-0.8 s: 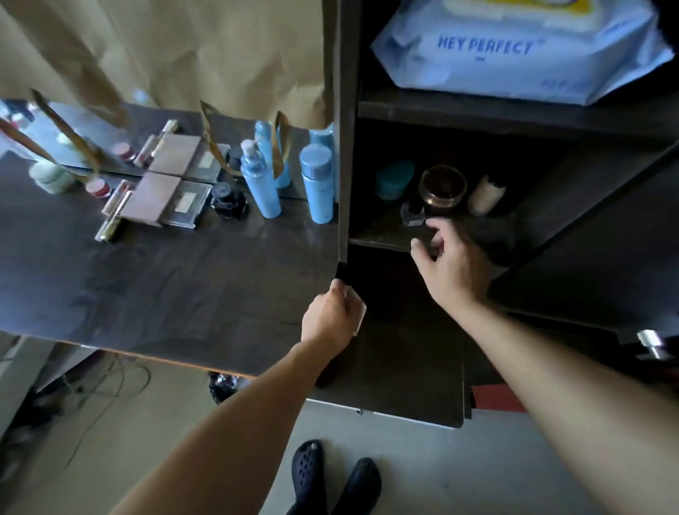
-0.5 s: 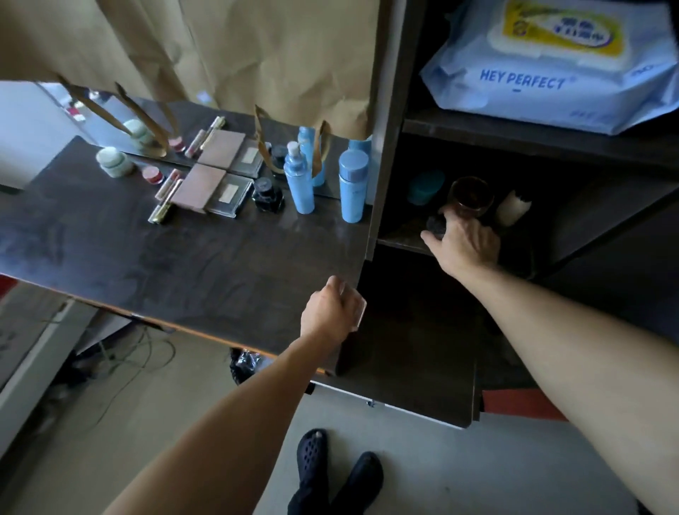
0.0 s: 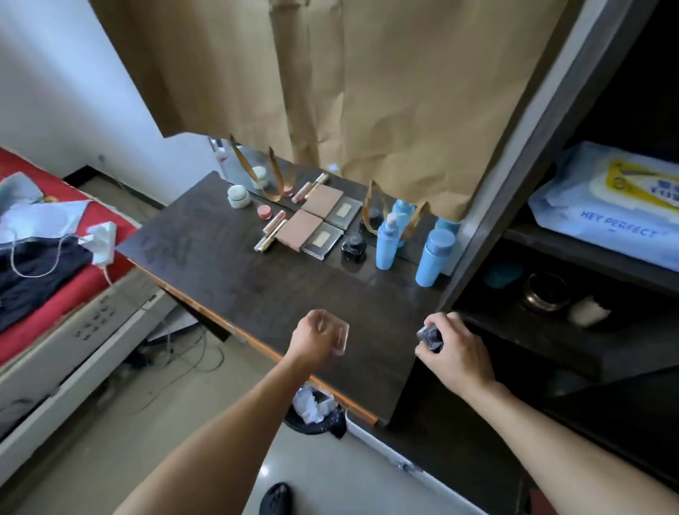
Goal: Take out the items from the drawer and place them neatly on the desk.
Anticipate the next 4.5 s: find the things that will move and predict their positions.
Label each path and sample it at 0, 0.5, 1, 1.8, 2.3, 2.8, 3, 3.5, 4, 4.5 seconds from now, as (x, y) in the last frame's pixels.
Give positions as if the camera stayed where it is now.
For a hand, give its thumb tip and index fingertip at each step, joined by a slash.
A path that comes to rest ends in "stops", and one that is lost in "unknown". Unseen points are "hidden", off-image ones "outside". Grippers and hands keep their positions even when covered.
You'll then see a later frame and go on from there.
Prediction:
small square pink compact: (334, 332) (227, 280) (202, 213) (216, 193) stops
small square dark glass bottle: (430, 337) (305, 273) (248, 220) (248, 208) stops
round teal jar: (503, 274) (503, 274) (503, 274) (503, 274) (503, 274) (503, 274) (503, 274) (481, 300) (458, 327) (433, 356)
beige foundation bottle with black cap: (590, 310) (590, 310) (590, 310) (590, 310) (590, 310) (590, 310) (590, 310) (581, 322) (572, 335) (562, 348)
left hand: (333, 329)/(338, 330) (222, 280)/(212, 272) (193, 211)/(195, 204) (202, 196)/(208, 196) (245, 230)/(250, 230) (371, 308)/(370, 307) (435, 331)/(438, 328) (524, 298)/(533, 273) (516, 299)/(523, 273) (435, 375)/(440, 338)
right hand: (420, 349)/(426, 331) (299, 282)/(302, 263) (243, 223)/(245, 214) (242, 212)/(246, 201) (292, 249)/(300, 246) (435, 344)/(443, 335) (509, 363)/(521, 354) (586, 309)/(606, 308) (579, 316)/(588, 311) (533, 367)/(535, 348)

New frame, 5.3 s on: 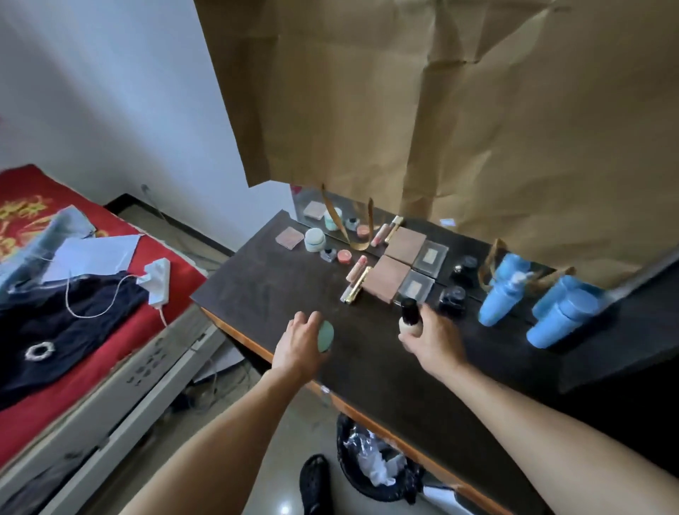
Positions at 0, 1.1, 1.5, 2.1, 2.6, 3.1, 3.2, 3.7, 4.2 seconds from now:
round teal jar: (323, 337) (279, 245) stops
beige foundation bottle with black cap: (411, 320) (310, 247) stops
round rose-gold jar: outside outside outside outside outside outside outside outside (544, 406)
left hand: (332, 349)/(321, 323) (278, 257)/(278, 228) (315, 276)/(314, 276) (532, 428)/(527, 416) outside (622, 444)/(632, 395) (619, 446)/(633, 395) (606, 470)/(605, 442) (459, 416)/(455, 402)
right hand: (401, 334)/(412, 323) (304, 256)/(314, 241) (357, 281)/(360, 274) (599, 456)/(604, 439) outside outside outside outside (531, 427)/(546, 382)

